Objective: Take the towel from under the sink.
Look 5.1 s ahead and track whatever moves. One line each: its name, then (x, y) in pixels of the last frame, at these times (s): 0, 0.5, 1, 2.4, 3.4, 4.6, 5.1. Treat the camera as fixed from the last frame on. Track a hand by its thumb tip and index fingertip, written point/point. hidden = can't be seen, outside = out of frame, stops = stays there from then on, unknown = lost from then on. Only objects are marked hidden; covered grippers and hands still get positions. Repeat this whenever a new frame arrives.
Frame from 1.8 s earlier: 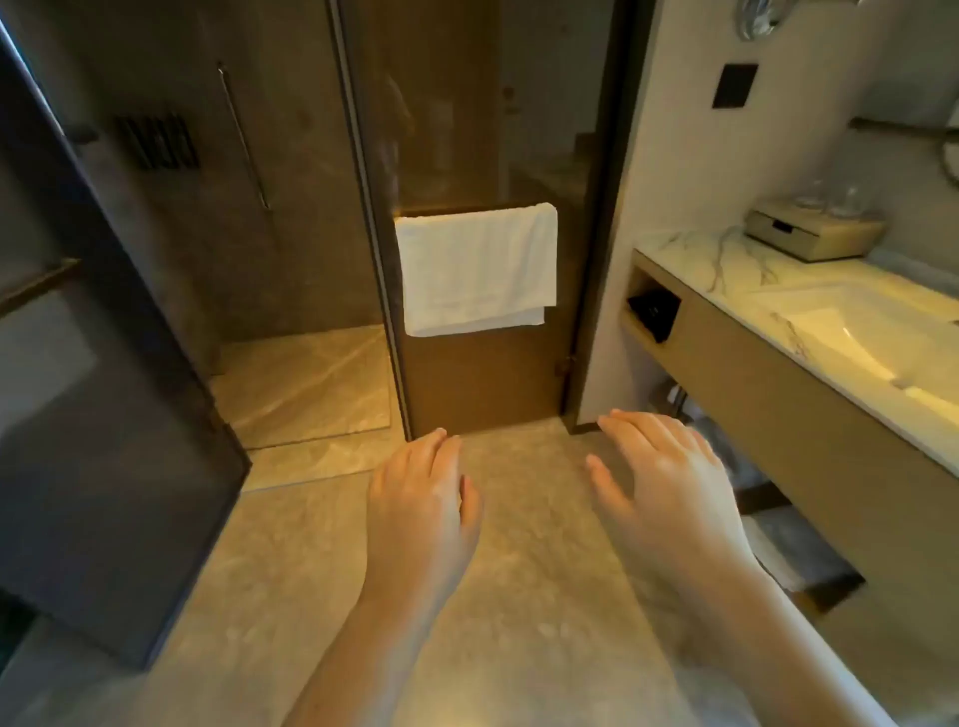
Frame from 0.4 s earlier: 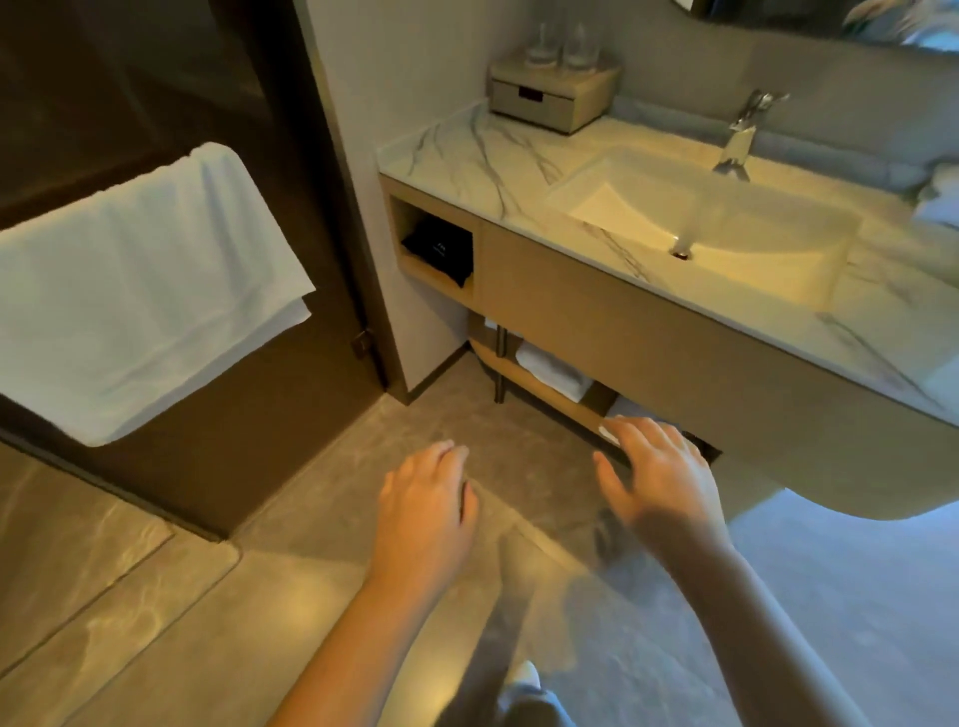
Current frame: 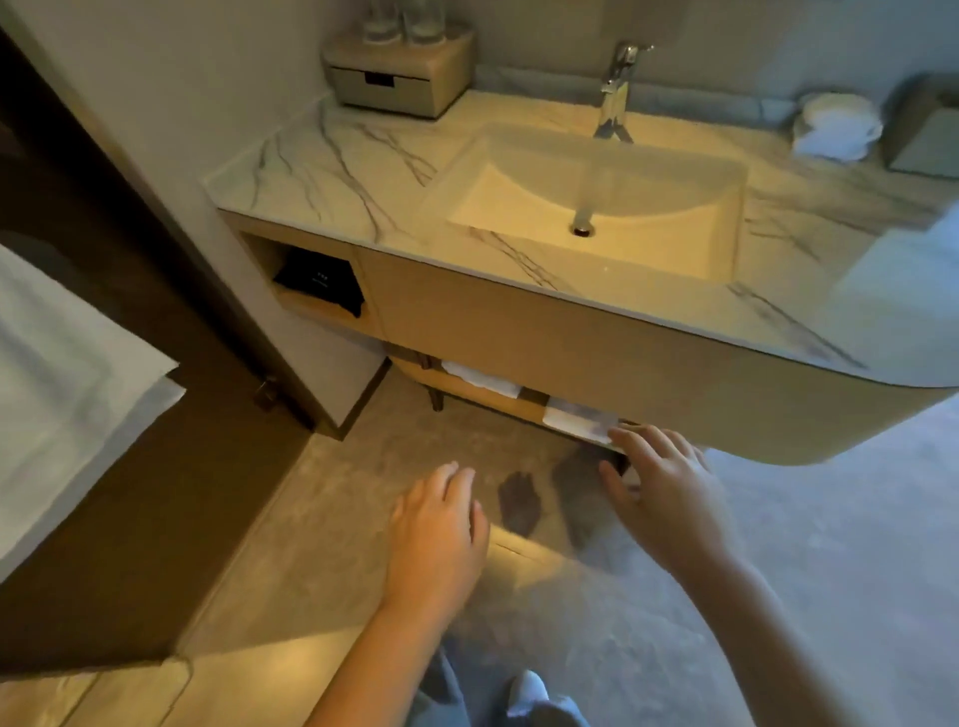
white towel: (578, 421) (578, 421) (578, 421) (586, 397) (583, 404) (503, 440) (431, 359)
left hand: (478, 494)/(471, 456) (506, 408)/(511, 389) (534, 443)/(537, 434) (528, 426)/(528, 412) (526, 427)/(530, 411) (460, 406)/(459, 393) (375, 353)/(378, 333)
right hand: (609, 471)/(613, 448) (587, 403)/(596, 388) (571, 443)/(581, 430) (562, 430)/(574, 416) (568, 437)/(574, 423) (507, 454)/(520, 428) (443, 353)/(455, 325)

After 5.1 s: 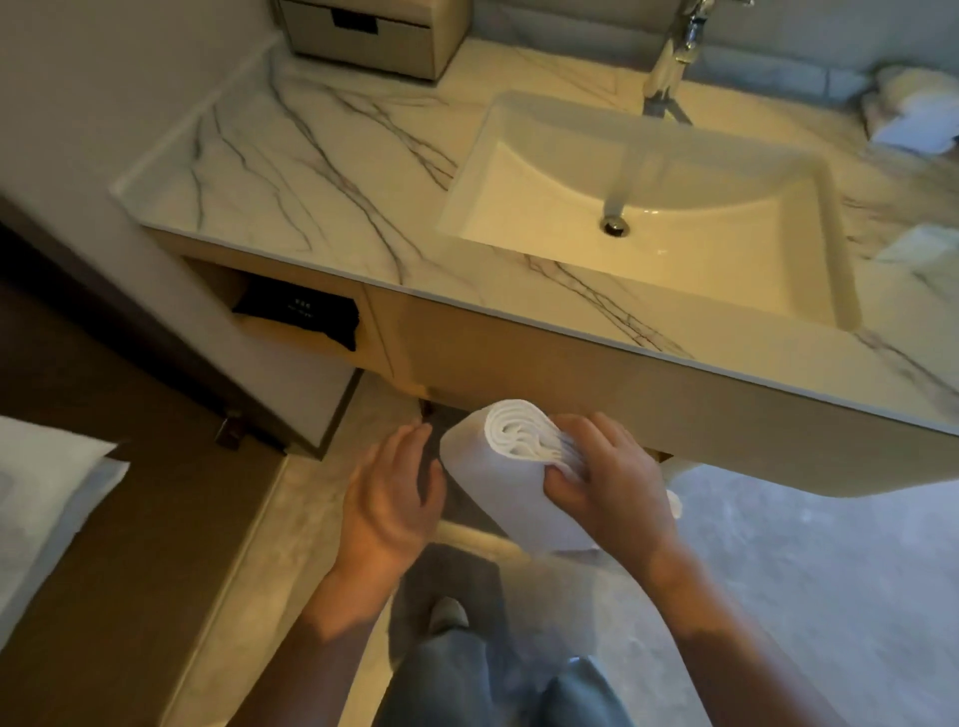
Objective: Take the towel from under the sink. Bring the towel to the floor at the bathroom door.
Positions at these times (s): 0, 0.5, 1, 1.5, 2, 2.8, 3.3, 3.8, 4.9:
white towel: (524, 483) (519, 486) (592, 579) outside outside hidden hidden hidden hidden
left hand: (430, 464)/(425, 430) (389, 486)/(362, 443) (453, 683)/(394, 651) outside unknown
right hand: (537, 469)/(549, 427) (527, 447)/(526, 394) (575, 532)/(539, 490) outside unknown

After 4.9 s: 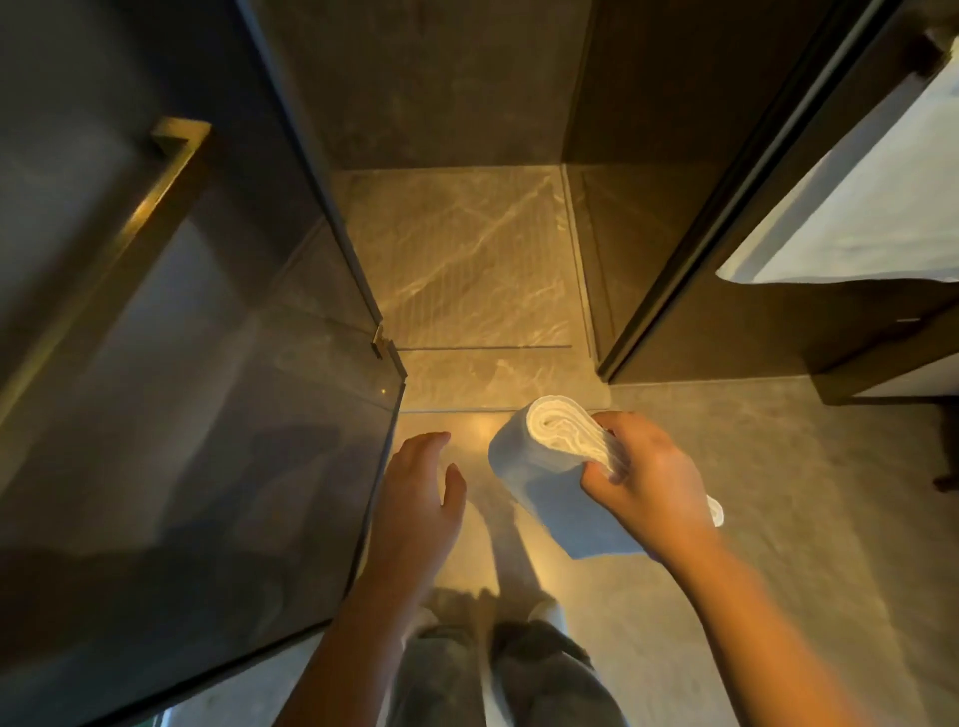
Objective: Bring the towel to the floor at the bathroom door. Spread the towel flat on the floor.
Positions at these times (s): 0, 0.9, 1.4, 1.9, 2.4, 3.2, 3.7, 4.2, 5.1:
white towel: (566, 483) (519, 458) (517, 418) (507, 437) (503, 459) (503, 463) (499, 458) (498, 455) (474, 468)
left hand: (448, 469)/(448, 435) (481, 444)/(480, 426) (474, 421)/(472, 406) (484, 464)/(474, 446) (488, 488)/(483, 469) (485, 486)/(481, 466) (513, 476)/(511, 463) (513, 470)/(503, 461) (425, 470)/(426, 459)
right hand: (585, 467)/(582, 425) (528, 448)/(526, 431) (523, 405)/(524, 390) (509, 473)/(505, 456) (496, 495)/(495, 481) (520, 478)/(531, 456) (515, 475)/(520, 459) (511, 479)/(505, 461) (491, 486)/(488, 464)

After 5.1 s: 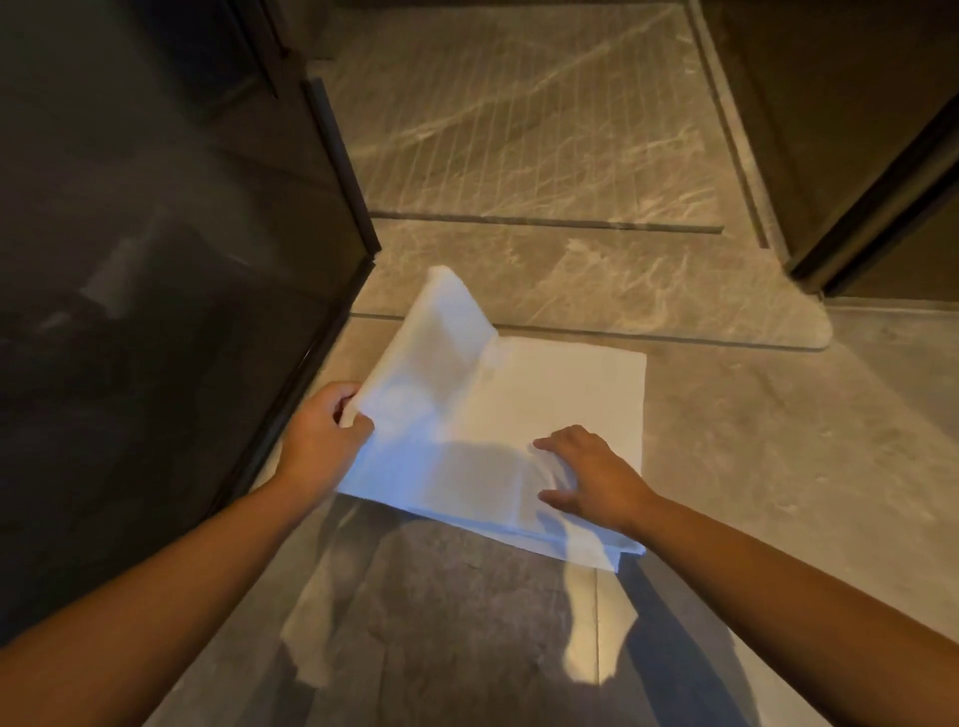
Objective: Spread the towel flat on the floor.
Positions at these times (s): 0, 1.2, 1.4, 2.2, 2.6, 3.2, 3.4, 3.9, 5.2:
white towel: (494, 435) (592, 468) (590, 467) (589, 467) (587, 466) (601, 484) (601, 487) (575, 490) (608, 480)
left hand: (364, 419)/(371, 392) (475, 474)/(464, 428) (492, 492)/(478, 434) (483, 496)/(475, 436) (489, 488)/(478, 438) (630, 417)/(620, 406) (591, 422)/(596, 409) (531, 415)/(543, 415) (436, 410)/(444, 402)
right hand: (536, 491)/(533, 435) (726, 537)/(731, 475) (718, 529)/(733, 469) (728, 438)/(746, 419) (710, 430)/(712, 411) (620, 449)/(618, 423) (607, 459)/(599, 432) (583, 469)/(570, 434) (651, 548)/(650, 464)

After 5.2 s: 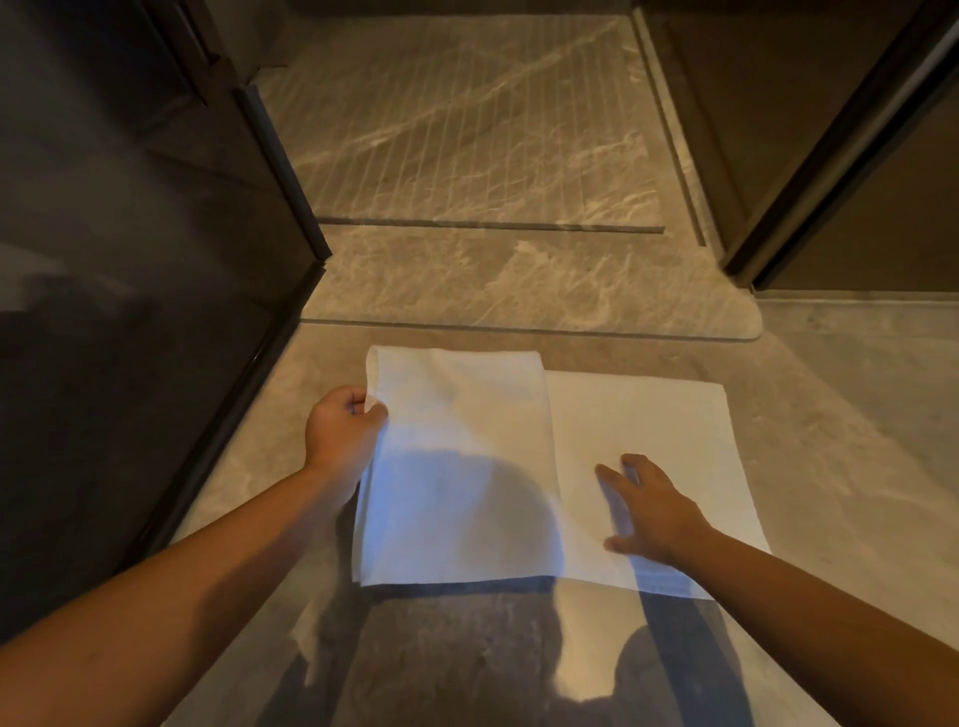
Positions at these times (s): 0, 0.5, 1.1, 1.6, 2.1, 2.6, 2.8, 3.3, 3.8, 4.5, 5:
white towel: (551, 472) (636, 486) (586, 474) (528, 476) (539, 477) (549, 486) (543, 502) (543, 509) (543, 510) (544, 510) (542, 576)
left hand: (380, 410)/(387, 402) (474, 407)/(484, 406) (366, 406)/(373, 403) (239, 408)/(229, 394) (404, 508)/(397, 440) (404, 541)/(397, 452) (389, 572)/(369, 471) (418, 593)/(419, 546) (430, 608)/(435, 557) (405, 557)/(405, 546) (407, 589)/(400, 592)
right hand: (597, 536)/(596, 455) (694, 551)/(688, 466) (608, 541)/(612, 452) (625, 549)/(634, 455) (598, 538)/(599, 447) (642, 562)/(644, 457) (642, 582)/(642, 477) (610, 622)/(591, 546) (591, 628)/(570, 566) (621, 560)/(622, 553) (633, 583)/(645, 579)

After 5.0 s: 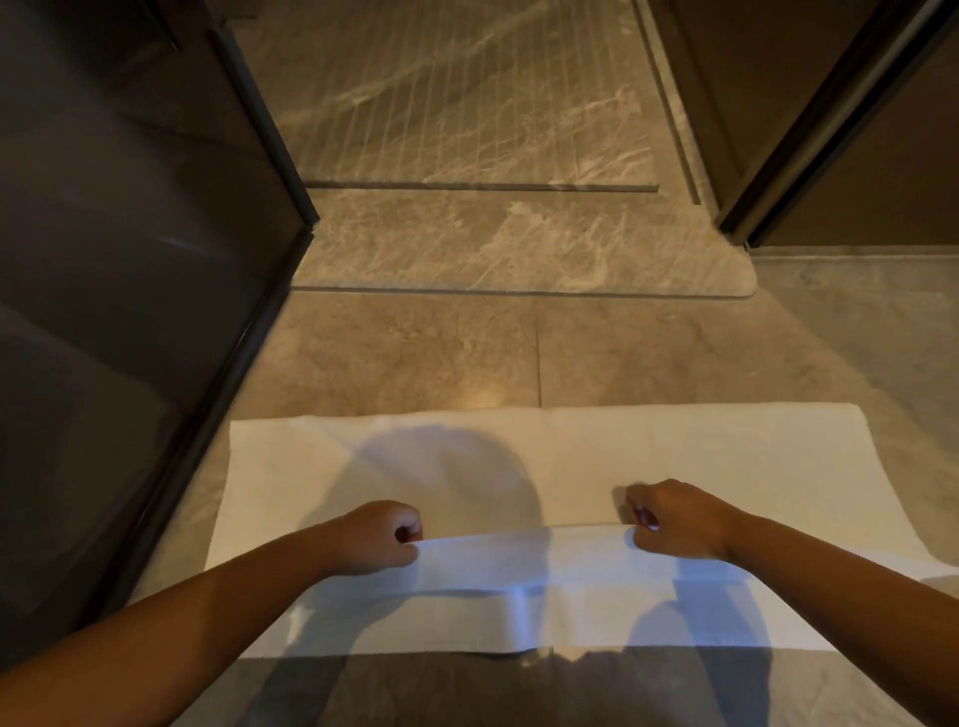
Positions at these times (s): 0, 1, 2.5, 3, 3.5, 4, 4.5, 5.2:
white towel: (547, 528) (542, 494) (541, 499) (542, 493) (553, 465) (548, 486) (544, 490) (548, 483)
left hand: (415, 547)/(409, 549) (406, 435)/(401, 427) (434, 561)/(431, 534) (491, 488)/(498, 446) (659, 467)/(648, 405) (614, 487)/(597, 432) (559, 465)/(535, 409) (556, 445)/(539, 394)
right hand: (634, 531)/(646, 526) (634, 409)/(643, 408) (604, 565)/(593, 519) (693, 573)/(689, 499) (761, 541)/(780, 470) (764, 579)/(799, 495) (714, 501)/(734, 435) (714, 484)/(736, 419)

